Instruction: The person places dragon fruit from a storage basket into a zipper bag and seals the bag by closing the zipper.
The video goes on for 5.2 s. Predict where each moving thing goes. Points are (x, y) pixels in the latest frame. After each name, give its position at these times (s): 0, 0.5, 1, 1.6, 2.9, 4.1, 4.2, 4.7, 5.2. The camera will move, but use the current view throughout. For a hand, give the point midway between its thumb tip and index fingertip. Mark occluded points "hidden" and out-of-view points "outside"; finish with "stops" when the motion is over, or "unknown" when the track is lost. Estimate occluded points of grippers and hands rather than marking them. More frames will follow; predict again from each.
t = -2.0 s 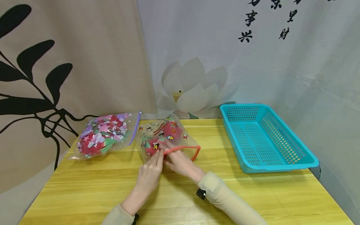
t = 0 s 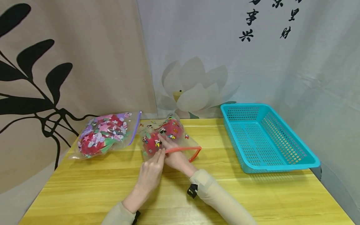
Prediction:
left hand: (159, 155) (159, 154) (159, 155) (158, 154) (159, 162) (141, 168) (141, 168) (138, 170) (141, 169)
right hand: (156, 143) (156, 143) (154, 142) (155, 141) (175, 155) (197, 143) (197, 143) (192, 145) (153, 162)

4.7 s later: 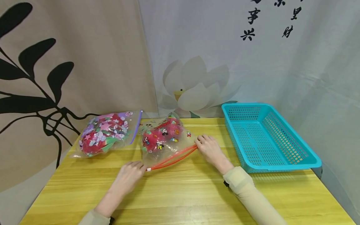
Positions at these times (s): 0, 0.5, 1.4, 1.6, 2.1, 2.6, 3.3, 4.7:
right hand: (192, 144) (154, 161) (146, 162) (146, 163) (152, 160) (162, 154) (179, 148) (197, 142)

